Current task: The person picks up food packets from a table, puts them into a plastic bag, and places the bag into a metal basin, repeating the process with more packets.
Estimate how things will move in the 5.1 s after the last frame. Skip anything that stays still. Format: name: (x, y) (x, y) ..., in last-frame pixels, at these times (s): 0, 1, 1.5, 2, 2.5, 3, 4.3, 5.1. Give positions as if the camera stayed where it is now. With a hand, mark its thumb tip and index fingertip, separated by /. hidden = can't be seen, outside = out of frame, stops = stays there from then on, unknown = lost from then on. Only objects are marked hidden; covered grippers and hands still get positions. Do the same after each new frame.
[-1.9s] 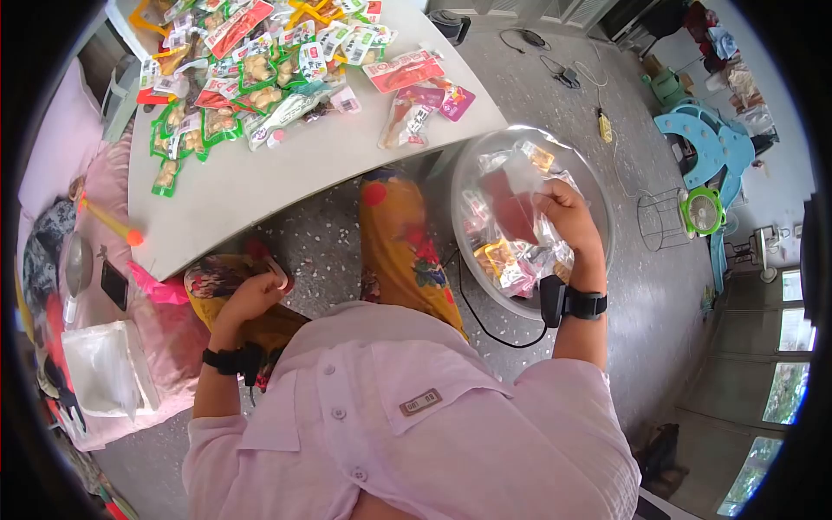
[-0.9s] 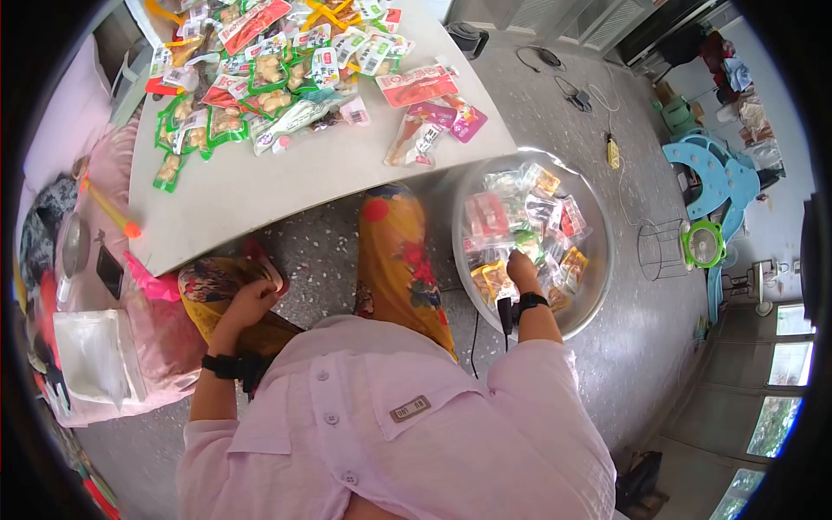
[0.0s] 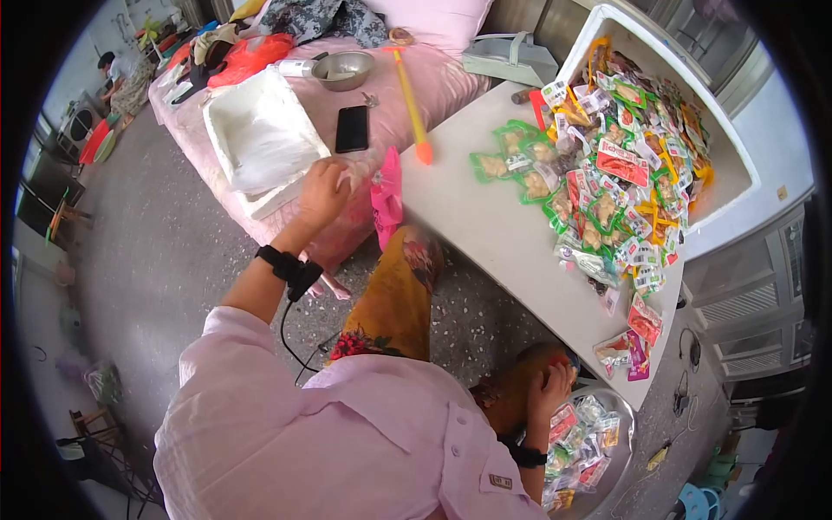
clear zip bag: hidden (310, 140) (470, 278) (474, 285) (473, 288) (498, 300) (489, 221) (487, 223)
long pale green and white packet: (589, 264) (589, 264) (589, 264) (589, 264) (589, 264) (589, 264) (597, 272) (568, 291)
left hand: (345, 180)/(344, 167) (309, 164)/(307, 168) (482, 314)/(478, 317) (486, 324)/(487, 327) (481, 331)/(480, 331) (485, 296)/(484, 297) (501, 260)/(499, 259) (499, 260)/(501, 257)
right hand: (541, 374)/(552, 367) (546, 370)/(552, 363) (489, 310)/(484, 305) (496, 319)/(489, 315) (497, 323)/(488, 321) (517, 301)/(510, 297) (543, 273)/(545, 262) (535, 318)/(545, 305)

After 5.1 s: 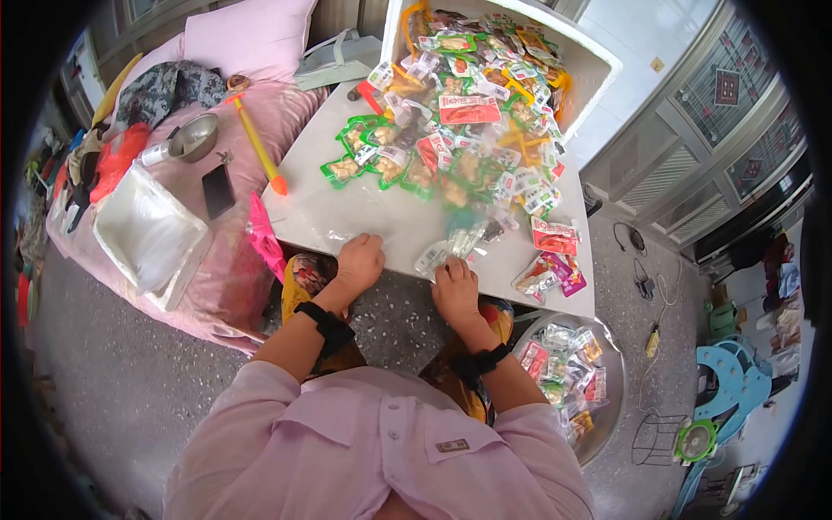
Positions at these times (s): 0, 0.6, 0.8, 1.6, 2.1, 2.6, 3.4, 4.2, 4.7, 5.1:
long pale green and white packet: (450, 248) (456, 241) (497, 237) (566, 244) stops
red food packet: (554, 237) (554, 237) (554, 237) (554, 237) (552, 228) (538, 207) (426, 251) (433, 243) (379, 222) (370, 203)
left hand: (377, 250)/(377, 247) (377, 251)/(378, 247) (379, 251)/(378, 248) (379, 251)/(379, 247) (378, 251)/(378, 247) (379, 251)/(377, 248) (381, 245)/(379, 244) (396, 244)/(392, 242) (404, 253)/(399, 251) (393, 238)/(390, 235)
right hand: (436, 285)/(439, 270) (458, 283)/(459, 265) (508, 250)/(508, 241) (554, 265)/(555, 262) (538, 246)/(547, 239) (532, 221)/(533, 217) (454, 264)/(450, 256) (452, 260)/(448, 254) (414, 267)/(410, 264) (417, 245)/(413, 234)

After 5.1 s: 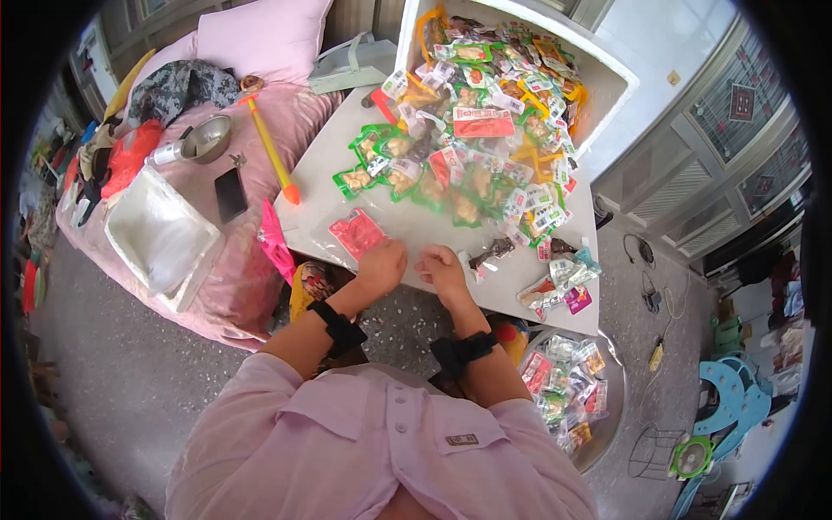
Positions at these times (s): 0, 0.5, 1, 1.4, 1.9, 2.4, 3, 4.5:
red food packet: (446, 166) (446, 166) (451, 168) (459, 239) (466, 264) (454, 274) (416, 257) (362, 233)
left hand: (403, 253)/(400, 250) (425, 185)/(426, 174) (445, 155)/(448, 154) (447, 263)/(458, 256) (403, 273)/(399, 256) (399, 272)/(394, 268) (404, 271)/(400, 269) (389, 196)/(388, 194)
right hand: (426, 261)/(423, 249) (439, 271)/(440, 259) (439, 271)/(441, 261) (483, 253)/(467, 247) (480, 276)/(481, 262) (471, 283)/(469, 270) (430, 255)/(423, 243) (438, 257)/(440, 247)

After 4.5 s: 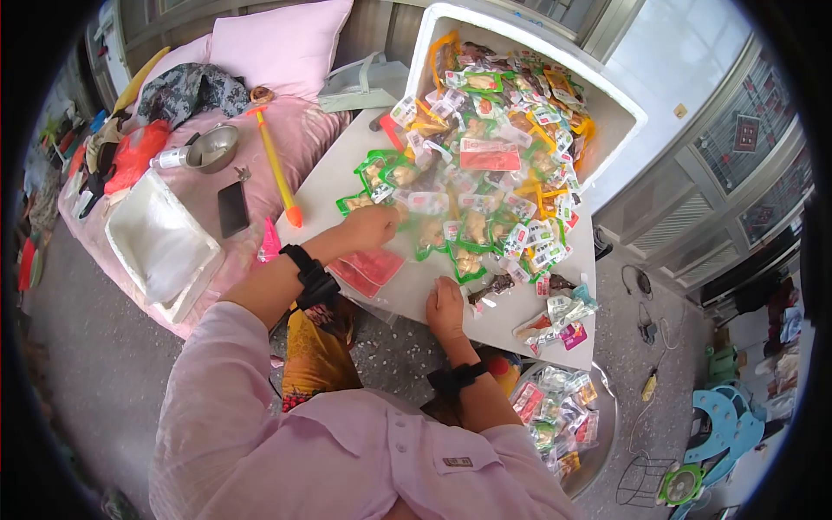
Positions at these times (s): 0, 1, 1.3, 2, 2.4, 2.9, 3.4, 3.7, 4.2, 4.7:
clear zip bag: (367, 270) (367, 270) (367, 270) (367, 270) (360, 270) (359, 275) (361, 286) (358, 285) (348, 284) (346, 287)
red food packet: (490, 155) (503, 150) (497, 142) (439, 291) (453, 310) (429, 315) (377, 294) (364, 293) (346, 290) (340, 293)
left hand: (392, 228)/(391, 225) (479, 163)/(479, 156) (487, 160)/(489, 157) (439, 319)/(444, 319) (397, 316)/(390, 308) (398, 311)/(392, 308) (396, 326)/(391, 323) (388, 331)/(385, 329) (374, 341)/(374, 329) (360, 335)/(360, 328)
right hand: (437, 291)/(440, 281) (434, 293)/(439, 283) (435, 291)/(440, 282) (468, 311)/(465, 299) (475, 322)/(474, 313) (449, 321)/(445, 310) (405, 311)/(400, 312) (395, 309)/(390, 307) (374, 305)/(371, 301) (369, 306)/(366, 309)

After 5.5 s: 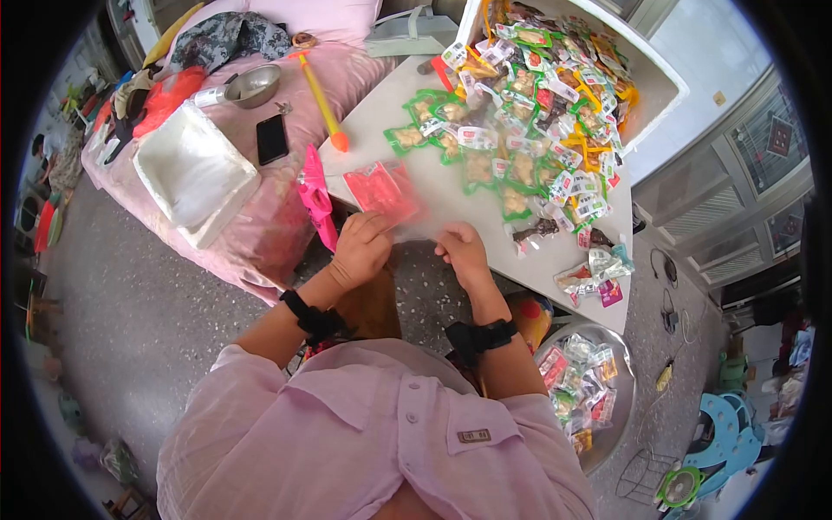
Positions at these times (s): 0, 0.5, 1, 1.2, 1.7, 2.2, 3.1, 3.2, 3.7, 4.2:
clear zip bag: (387, 198) (415, 248) (472, 273) (480, 290) (508, 337) (618, 370) (555, 450) stops
red food packet: (380, 192) (414, 265) (485, 292) (489, 308) (505, 343) (586, 364) (549, 452) (556, 453) hidden hidden
left hand: (387, 243)/(388, 236) (397, 180)/(396, 184) (415, 236)/(425, 230) (418, 264)/(431, 256) (470, 304)/(471, 303) (446, 295)/(446, 297) (414, 296)/(412, 296) (414, 297)/(412, 297) (412, 277)/(411, 276) (224, 164)/(220, 154)
right hand: (439, 234)/(439, 230) (477, 234)/(482, 209) (495, 261)/(493, 258) (504, 280)/(501, 275) (503, 350)/(507, 340) (603, 375)/(601, 371) (548, 453)/(546, 454) (549, 436)/(548, 437) (537, 328)/(543, 322) (512, 326)/(515, 319)

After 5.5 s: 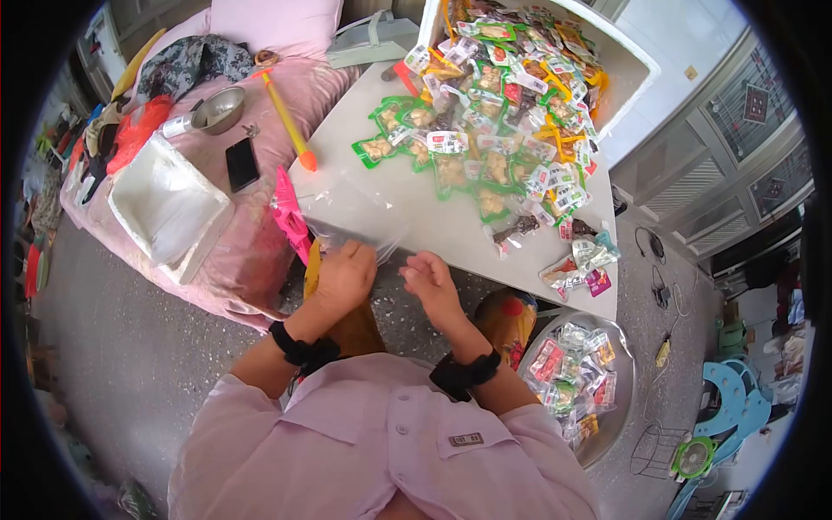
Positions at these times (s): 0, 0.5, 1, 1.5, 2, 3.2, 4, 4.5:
clear zip bag: (355, 218) (387, 240) (383, 202) (385, 204) (384, 204) (378, 198) stops
green-edged snack packet: (491, 201) (491, 201) (491, 201) (491, 201) (491, 201) (458, 219) (443, 233) (437, 232)
left hand: (369, 259)/(366, 257) (380, 245)/(377, 242) (400, 234)/(395, 233) (395, 234)/(393, 233) (398, 232)/(394, 230) (405, 228)/(400, 229) stops
right hand: (410, 270)/(415, 256) (418, 246)/(415, 245) (445, 392)/(425, 385) (401, 515)/outside (357, 429)/(328, 435) (454, 240)/(453, 237) (462, 234)/(470, 218) (461, 225)/(472, 213)

